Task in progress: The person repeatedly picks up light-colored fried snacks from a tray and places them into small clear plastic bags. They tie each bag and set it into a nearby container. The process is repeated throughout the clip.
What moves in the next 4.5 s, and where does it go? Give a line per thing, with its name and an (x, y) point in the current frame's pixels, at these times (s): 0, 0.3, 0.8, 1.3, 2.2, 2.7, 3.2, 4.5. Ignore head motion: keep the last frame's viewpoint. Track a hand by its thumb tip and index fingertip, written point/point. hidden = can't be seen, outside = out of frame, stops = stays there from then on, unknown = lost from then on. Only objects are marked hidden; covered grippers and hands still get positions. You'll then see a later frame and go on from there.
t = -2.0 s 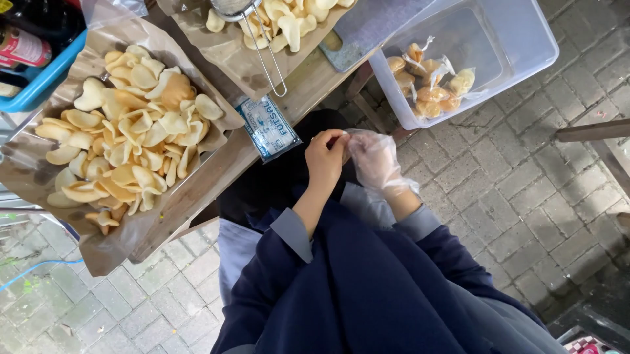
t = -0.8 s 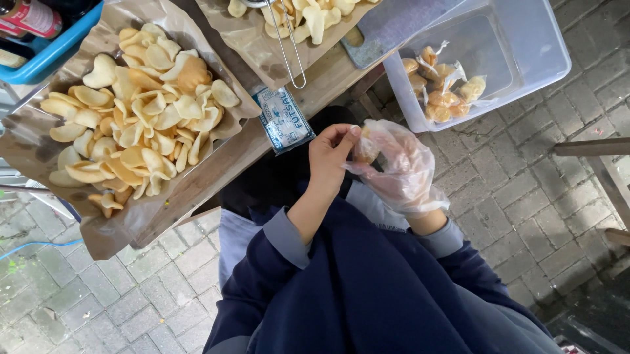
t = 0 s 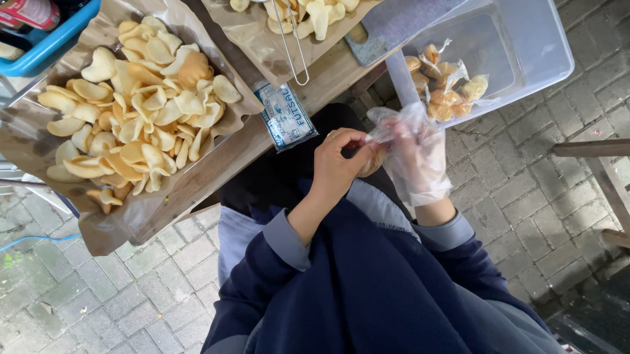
small knotted clear bag of crackers: (371, 157) (371, 164) (370, 173) (372, 175) (359, 198) (341, 217) (345, 210) (345, 204)
left hand: (373, 145)/(368, 139) (371, 150)/(368, 143) (372, 158)/(368, 152) (371, 158)/(370, 150) (359, 167)/(357, 162) (345, 196)/(344, 185) (347, 187)/(348, 176) (339, 184)/(341, 178)
right hand: (371, 126)/(376, 125) (379, 149)/(380, 105) (371, 164)/(379, 110) (369, 163)/(387, 97) (371, 175)/(405, 123) (346, 199)/(369, 134) (364, 180)/(360, 146) (345, 185)/(341, 157)

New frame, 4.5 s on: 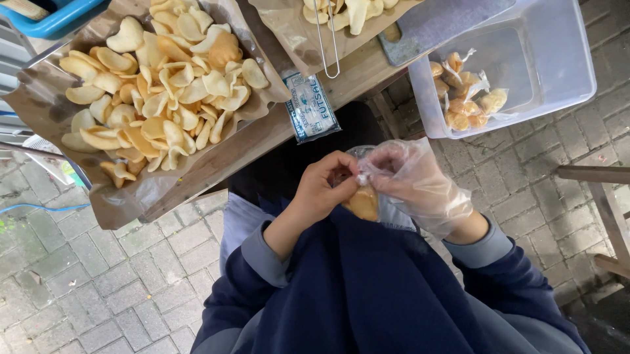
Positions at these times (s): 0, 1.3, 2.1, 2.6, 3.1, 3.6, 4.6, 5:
small knotted clear bag of crackers: (362, 201) (339, 206) (345, 219) (348, 227) (479, 77) hidden hidden hidden
left hand: (357, 180)/(360, 174) (350, 180)/(353, 176) (346, 205)/(343, 199) (365, 206)/(368, 212) (327, 152)/(333, 143) (242, 41)/(255, 23) outside outside
right hand: (365, 181)/(363, 153) (347, 164)/(352, 169) (360, 208)/(355, 196) (388, 209)/(378, 219) (465, 96)/(465, 106) (470, 93)/(468, 102) (485, 124)/(483, 135) (483, 125)/(481, 138)

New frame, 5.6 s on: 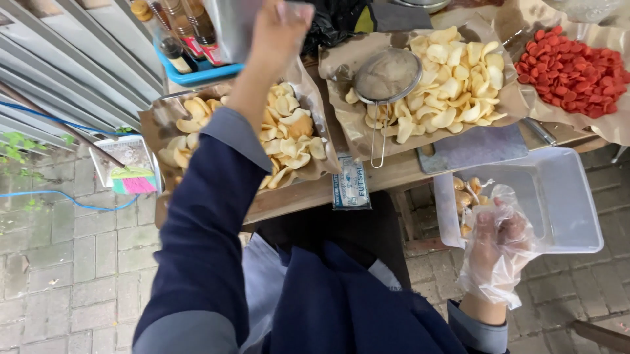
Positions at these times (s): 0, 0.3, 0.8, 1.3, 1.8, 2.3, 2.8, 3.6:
small clear plastic bag: (241, 28) (354, 98) (281, 120) (306, 111) (277, 17) (312, 64) (350, 136) (303, 207)
left hand: (315, 21)/(307, 18) (344, 75)/(342, 72) (283, 107)/(278, 86) (292, 114)/(295, 104) (292, 25)/(295, 4) (325, 30)/(306, 34) (344, 135)/(370, 90) (276, 204)/(265, 183)
right hand: (488, 212)/(492, 205) (461, 221)/(467, 221) (416, 197)/(420, 188) (412, 207)/(417, 203) (441, 210)/(442, 201) (445, 206)/(447, 196) (415, 211)/(472, 151) (318, 247)/(375, 204)

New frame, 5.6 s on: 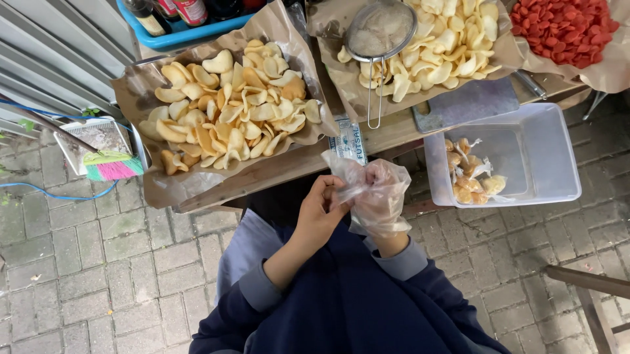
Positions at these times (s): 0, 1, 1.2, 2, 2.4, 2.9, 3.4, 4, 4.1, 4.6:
small clear plastic bag: (346, 177) (330, 183) (331, 184) (333, 177) (316, 181) (319, 179) (300, 177) (174, 199) (150, 209) (150, 199)
left hand: (352, 202)/(340, 189) (316, 181)/(316, 189) (307, 182)/(311, 185) (338, 183)/(318, 149) (311, 179)/(311, 167) (324, 187)/(317, 163) (305, 177)/(307, 162) (161, 204)/(169, 188) (137, 216)/(145, 198) (135, 207)/(147, 190)
right hand: (361, 204)/(375, 200) (342, 178)/(342, 180) (348, 164)/(347, 175) (343, 166)/(354, 165) (334, 187)/(335, 187) (326, 184)/(330, 173) (300, 191)/(304, 174) (234, 143)/(230, 119) (221, 137)/(207, 112) (197, 114)/(186, 107)

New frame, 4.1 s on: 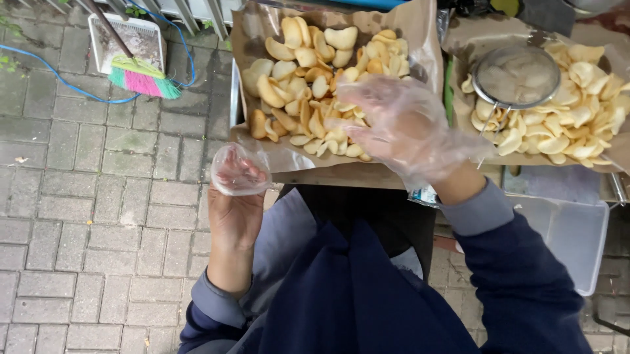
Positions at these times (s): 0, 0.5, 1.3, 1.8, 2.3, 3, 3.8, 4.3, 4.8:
small clear plastic bag: (240, 170) (241, 159) (315, 131) (325, 133) (291, 158) (271, 132) (335, 138) (346, 133) (349, 128)
golden fried crackers: hidden (302, 92) (319, 119) (329, 128) (297, 165) (278, 139) (338, 144) (349, 139) (355, 143)
pale fried cracker: hidden hidden hidden hidden hidden (306, 40) (350, 113) (354, 113) (357, 116)
left hand: (227, 174)/(237, 157) (224, 162)/(239, 147) (301, 130)/(311, 117) (320, 135)/(314, 112) (285, 150)/(287, 141) (262, 128)/(268, 115) (317, 129)/(331, 112) (331, 122)/(339, 106) (338, 115)/(345, 96)
right hand: (349, 129)/(350, 98) (312, 85)/(303, 72) (313, 129)/(308, 115) (331, 134)/(328, 119) (323, 124)/(310, 101) (316, 39)/(326, 52) (338, 138)/(354, 119) (346, 124)/(357, 105) (347, 133)/(346, 120)

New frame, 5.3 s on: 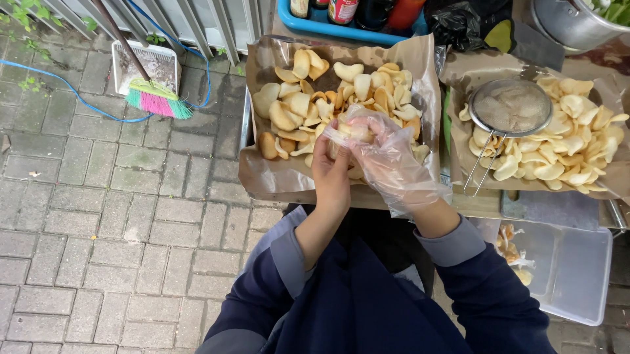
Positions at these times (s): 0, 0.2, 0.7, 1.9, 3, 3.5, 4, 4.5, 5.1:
small clear plastic bag: (346, 143) (351, 146) (361, 160) (360, 159) (367, 197) (370, 198) (385, 221) (388, 228) (417, 238)
golden fried crackers: hidden hidden hidden (365, 175) hidden (368, 214) (379, 233) (382, 236) (383, 259)
pale fried cracker: (354, 131) (361, 136) (357, 150) (354, 151) (363, 198) (368, 208) (379, 228) (383, 231) hidden
left hand: (345, 141)/(335, 122) (346, 141)/(336, 121) (364, 152)/(365, 145) (364, 159)/(359, 135) (387, 211)/(383, 183) (374, 184)/(372, 179) (398, 213)/(389, 212) (385, 211)/(390, 213) (416, 248)/(426, 204)
right hand: (361, 128)/(354, 111) (353, 137)/(355, 122) (368, 137)/(359, 131) (377, 151)/(385, 139) (378, 185)/(380, 187) (373, 207)/(380, 195) (409, 202)/(412, 199) (401, 227)/(403, 219) (466, 228)/(464, 231)

